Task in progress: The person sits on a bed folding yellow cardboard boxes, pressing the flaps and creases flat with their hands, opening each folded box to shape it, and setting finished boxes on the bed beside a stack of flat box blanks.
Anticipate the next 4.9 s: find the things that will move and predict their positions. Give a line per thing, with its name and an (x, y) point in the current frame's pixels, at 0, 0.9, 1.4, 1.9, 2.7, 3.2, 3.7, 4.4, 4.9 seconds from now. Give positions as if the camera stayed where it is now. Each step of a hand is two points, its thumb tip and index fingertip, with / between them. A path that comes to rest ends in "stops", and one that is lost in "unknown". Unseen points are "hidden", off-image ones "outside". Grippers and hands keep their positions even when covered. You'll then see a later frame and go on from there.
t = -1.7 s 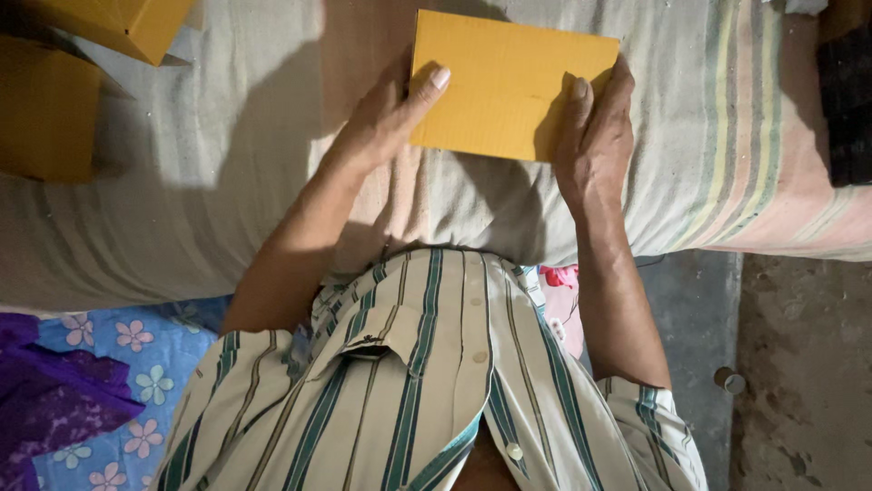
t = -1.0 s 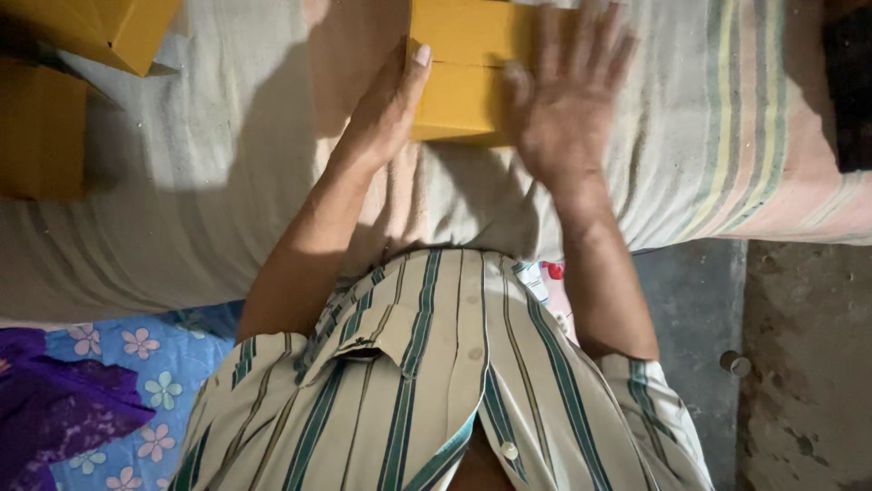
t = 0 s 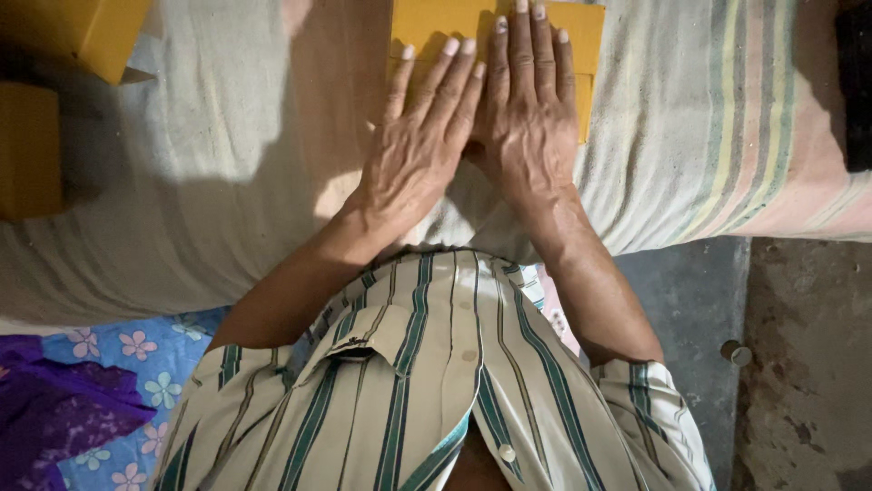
yellow cardboard box: (493, 68) (491, 64) (502, 66) (492, 66) (498, 100) (508, 71) (478, 80) (485, 108) (477, 95)
left hand: (458, 138)/(471, 67) (417, 105)/(426, 28) (466, 113)/(424, 21) unknown
right hand: (467, 103)/(508, 24) (502, 127)/(564, 31) (506, 113)/(573, 26) (500, 2)/outside (555, 105)/(574, 100) (573, 127)/(611, 77) (536, 168)/(558, 113) (607, 144)/(578, 124) (562, 84)/(572, 29)

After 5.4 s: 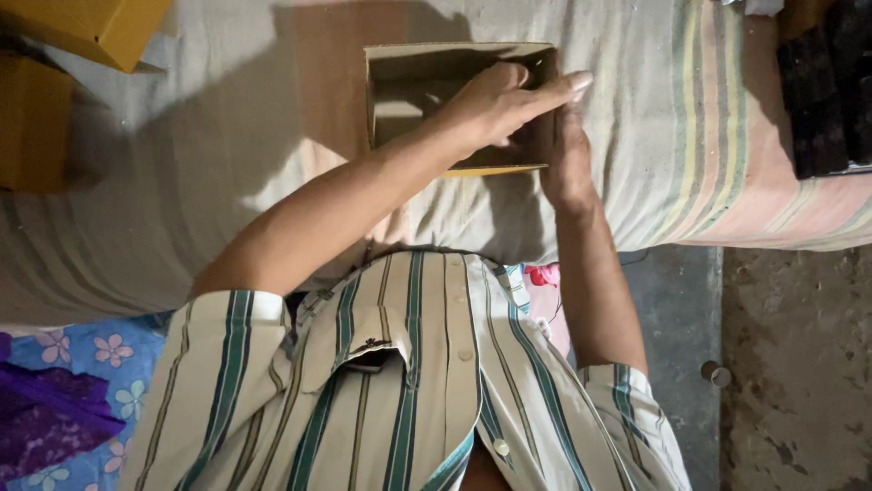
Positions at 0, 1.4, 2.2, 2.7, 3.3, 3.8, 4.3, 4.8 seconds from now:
left hand: (576, 92)/(529, 112) (383, 82)/(351, 41) (377, 131)/(370, 96) (402, 181)/(392, 117) (410, 177)/(412, 129) (405, 167)/(406, 135) (397, 153)/(396, 152) (421, 130)/(358, 69)
right hand: (574, 103)/(538, 82) (503, 84)/(482, 83) (422, 125)/(391, 113) (419, 95)/(404, 84) (502, 201)/(499, 153) (519, 166)/(514, 158) (516, 154)/(524, 153) (503, 139)/(539, 81)

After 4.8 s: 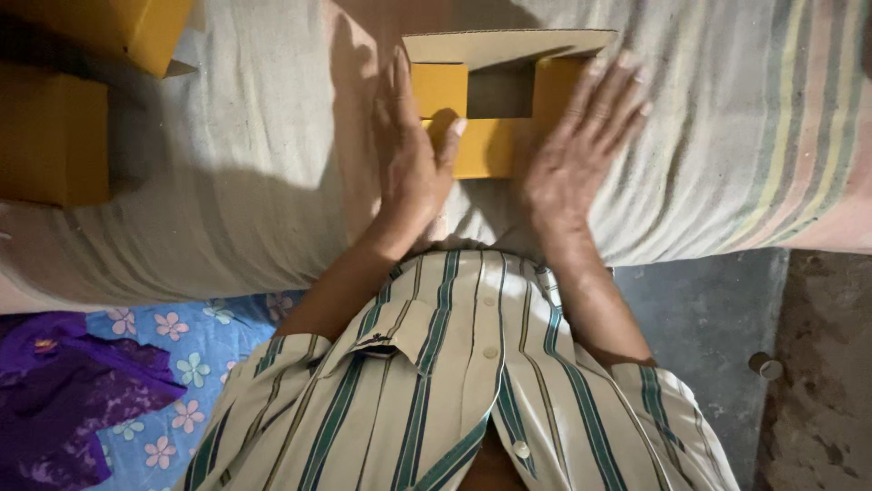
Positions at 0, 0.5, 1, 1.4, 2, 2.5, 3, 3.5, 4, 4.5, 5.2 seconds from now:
left hand: (461, 120)/(394, 57) (455, 108)/(378, 41) (446, 63)/(418, 46) (447, 55)/(446, 43) (445, 63)/(460, 56) (336, 82)/(364, 19) (503, 81)/(478, 14) (469, 59)/(437, 6) (446, 40)/outside (474, 4)/(453, 29) (475, 8)/(451, 49)
right hand: (552, 126)/(599, 63) (551, 105)/(636, 52) (569, 56)/(578, 35) (564, 54)/(566, 44) (600, 56)/(561, 47) (420, 91)/(468, 23) (485, 79)/(516, 6) (502, 66)/(552, 10) (559, 45)/outside unknown

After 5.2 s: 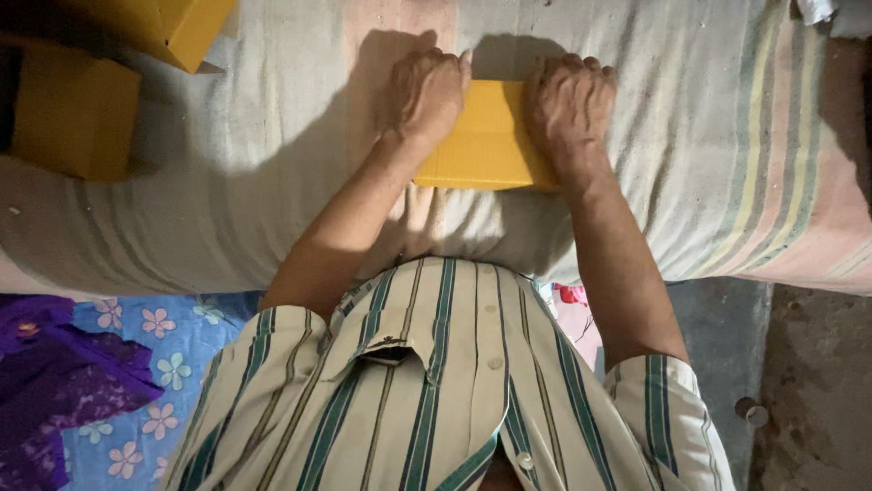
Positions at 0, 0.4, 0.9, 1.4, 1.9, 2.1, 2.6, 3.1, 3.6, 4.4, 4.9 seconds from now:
left hand: (481, 42)/(457, 76) (483, 53)/(462, 75) (465, 122)/(459, 65) (469, 180)/(481, 115) (457, 198)/(448, 111) (465, 165)/(481, 107) (477, 203)/(463, 105) (466, 193)/(465, 108) (489, 179)/(465, 98) (477, 75)/(467, 75) (473, 72)/(464, 70)
right hand: (530, 67)/(548, 69) (526, 66)/(540, 72) (516, 109)/(544, 63) (479, 183)/(518, 114) (515, 177)/(552, 112) (490, 177)/(515, 111) (501, 189)/(558, 119) (513, 181)/(540, 110) (495, 177)/(538, 107) (523, 86)/(534, 85) (540, 87)/(545, 76)

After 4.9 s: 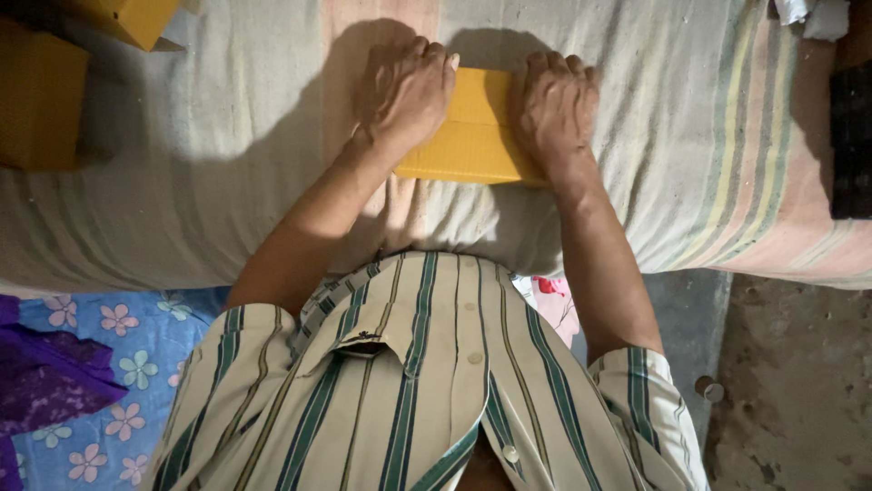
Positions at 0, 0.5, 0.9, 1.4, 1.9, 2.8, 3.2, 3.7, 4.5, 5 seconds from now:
yellow cardboard box: (480, 124) (483, 125) (484, 124) (482, 123) (482, 116) (505, 101) (492, 102) stops
left hand: (456, 58)/(446, 56) (451, 74)/(441, 54) (443, 156)/(444, 98) (445, 196)/(448, 99) (444, 107)/(398, 70) (435, 124)/(405, 34) (433, 185)/(432, 94) (400, 157)/(396, 103) (482, 28)/(473, 35) (485, 21)/(478, 28)
right hand: (523, 77)/(528, 65) (530, 79)/(544, 66) (443, 159)/(463, 93) (443, 181)/(468, 100) (516, 117)/(560, 86) (543, 146)/(601, 75) (550, 164)/(554, 119) (397, 63)/(425, 2) (475, 64)/(483, 46) (515, 51)/(530, 26)

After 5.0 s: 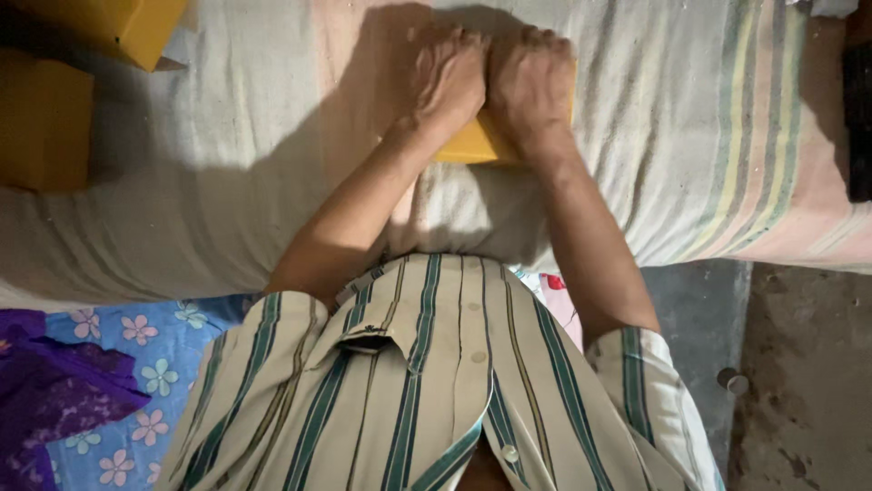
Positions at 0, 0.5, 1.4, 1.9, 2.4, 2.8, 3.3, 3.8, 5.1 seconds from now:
left hand: (479, 20)/(473, 27) (497, 36)/(475, 33) (456, 170)/(464, 96) (447, 165)/(440, 81) (436, 153)/(438, 91) (463, 156)/(448, 91) (469, 64)/(443, 43) (446, 55)/(415, 16) (476, 69)/(450, 10)
right hand: (511, 48)/(526, 22) (517, 53)/(537, 32) (473, 159)/(495, 89) (496, 157)/(548, 83) (509, 146)/(542, 84) (504, 145)/(528, 88) (521, 74)/(546, 51) (534, 66)/(576, 25) (499, 78)/(540, 25)

